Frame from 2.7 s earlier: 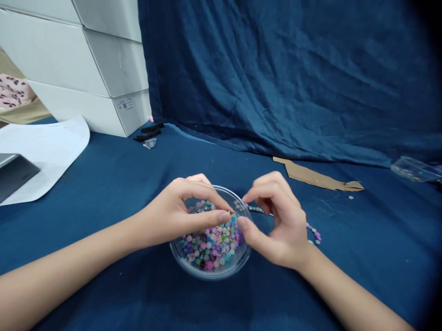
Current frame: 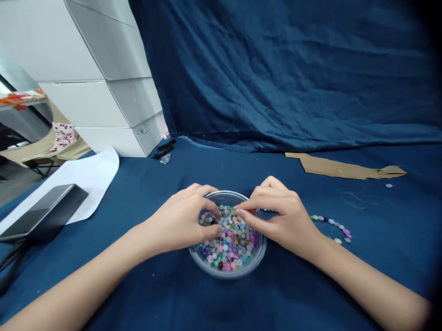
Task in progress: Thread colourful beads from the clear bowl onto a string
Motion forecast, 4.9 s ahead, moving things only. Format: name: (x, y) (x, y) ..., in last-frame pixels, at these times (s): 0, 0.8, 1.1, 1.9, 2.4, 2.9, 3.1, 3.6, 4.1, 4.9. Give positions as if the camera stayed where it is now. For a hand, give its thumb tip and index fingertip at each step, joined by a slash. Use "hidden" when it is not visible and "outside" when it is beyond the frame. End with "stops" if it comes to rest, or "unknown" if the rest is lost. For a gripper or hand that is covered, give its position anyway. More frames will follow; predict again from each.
string of colourful beads: (322, 219) (314, 211) (315, 210) (317, 212) (315, 213) (314, 212) (314, 212) (311, 211) (310, 211) (327, 219)
left hand: (220, 227)/(220, 222) (229, 212)/(228, 213) (224, 201)/(220, 218) (234, 221)/(233, 210) (233, 219)/(236, 207) (233, 216)/(236, 205) (233, 216)/(236, 205) (236, 219)/(240, 210) (234, 218)/(243, 204) (230, 206)/(235, 194)
right hand: (239, 211)/(235, 213) (239, 208)/(237, 213) (243, 204)/(239, 205) (248, 207)/(243, 208) (246, 208)/(242, 209) (247, 208)/(244, 211) (248, 206)/(244, 211) (244, 210)/(242, 216) (241, 216)/(238, 216) (254, 186)/(253, 192)

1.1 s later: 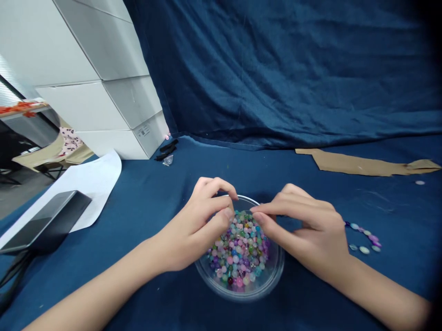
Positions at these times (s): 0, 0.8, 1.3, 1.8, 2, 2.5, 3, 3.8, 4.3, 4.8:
string of colourful beads: (355, 226) (361, 230) (358, 231) (355, 229) (355, 229) (347, 225) (343, 224) (363, 232) outside (431, 285)
left hand: (234, 211)/(231, 230) (247, 234)/(245, 220) (246, 231)/(248, 217) (245, 228)/(248, 214) (245, 228)/(248, 214) (249, 232)/(254, 221) (246, 229)/(257, 214) (241, 215)/(247, 202) (250, 226)/(250, 210) (251, 227)/(250, 217)
right hand: (256, 213)/(252, 216) (264, 218)/(258, 221) (261, 218)/(257, 221) (261, 218)/(259, 224) (262, 216)/(260, 223) (258, 221)/(256, 228) (255, 226)/(251, 227) (267, 190)/(265, 197) (261, 226)/(258, 222) (257, 224)/(252, 221)

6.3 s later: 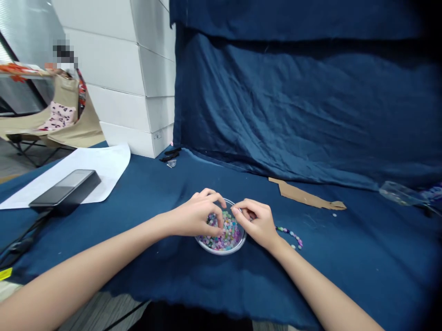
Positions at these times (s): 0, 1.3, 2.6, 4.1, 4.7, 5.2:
string of colourful beads: (287, 231) (277, 219) (276, 218) (281, 219) stops
left hand: (220, 231)/(221, 230) (229, 213)/(232, 204) (230, 214)/(233, 206) (230, 208)/(230, 202) (225, 210)/(225, 207) (220, 227)/(220, 226)

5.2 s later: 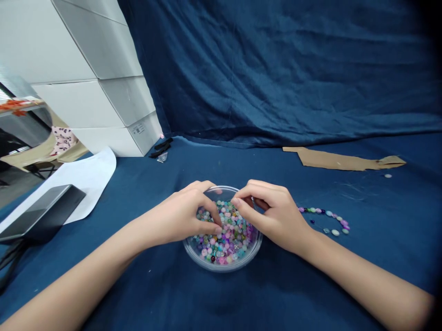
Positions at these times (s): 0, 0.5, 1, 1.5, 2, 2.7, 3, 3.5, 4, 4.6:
left hand: (221, 232)/(221, 229) (225, 202)/(227, 194) (228, 212)/(228, 195) (230, 217)/(227, 204) (228, 215)/(228, 201) (228, 215)/(228, 201) (229, 213)/(231, 200) (232, 214)/(236, 204) (230, 213)/(234, 203) (230, 210)/(235, 200)
right hand: (235, 201)/(236, 209) (246, 194)/(244, 201) (241, 199)/(237, 202) (238, 202)/(232, 206) (238, 201)/(233, 206) (239, 200)/(233, 204) (237, 203)/(233, 208) (234, 205)/(232, 211) stops

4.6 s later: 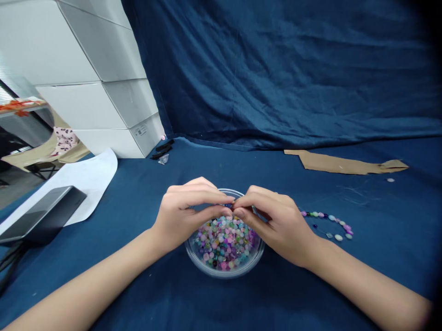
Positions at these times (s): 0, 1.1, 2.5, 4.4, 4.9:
string of colourful beads: (325, 215) (330, 215) (384, 246) hidden hidden
blue bead: (229, 207) (234, 203) (285, 190) hidden hidden
left hand: (234, 214)/(239, 205) (230, 206)/(244, 200) (236, 83)/(226, 72) unknown
right hand: (236, 210)/(233, 214) (238, 210)/(238, 216) outside/(292, 51) unknown

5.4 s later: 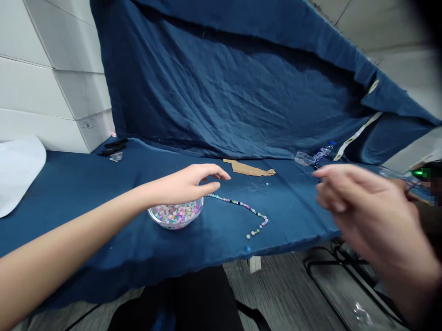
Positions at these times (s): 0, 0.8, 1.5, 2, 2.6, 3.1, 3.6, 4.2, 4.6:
string of colourful beads: hidden (223, 194) (220, 196) (202, 192) (233, 204) (234, 204) (232, 203) (230, 198) (232, 196)
left hand: (222, 184)/(232, 180) (187, 160)/(187, 168) (178, 168)/(181, 171) (179, 177)/(178, 179) (180, 185)/(182, 184) (180, 185)/(182, 184) (180, 183)/(181, 185) (173, 195)/(173, 193) (173, 206)/(170, 206)

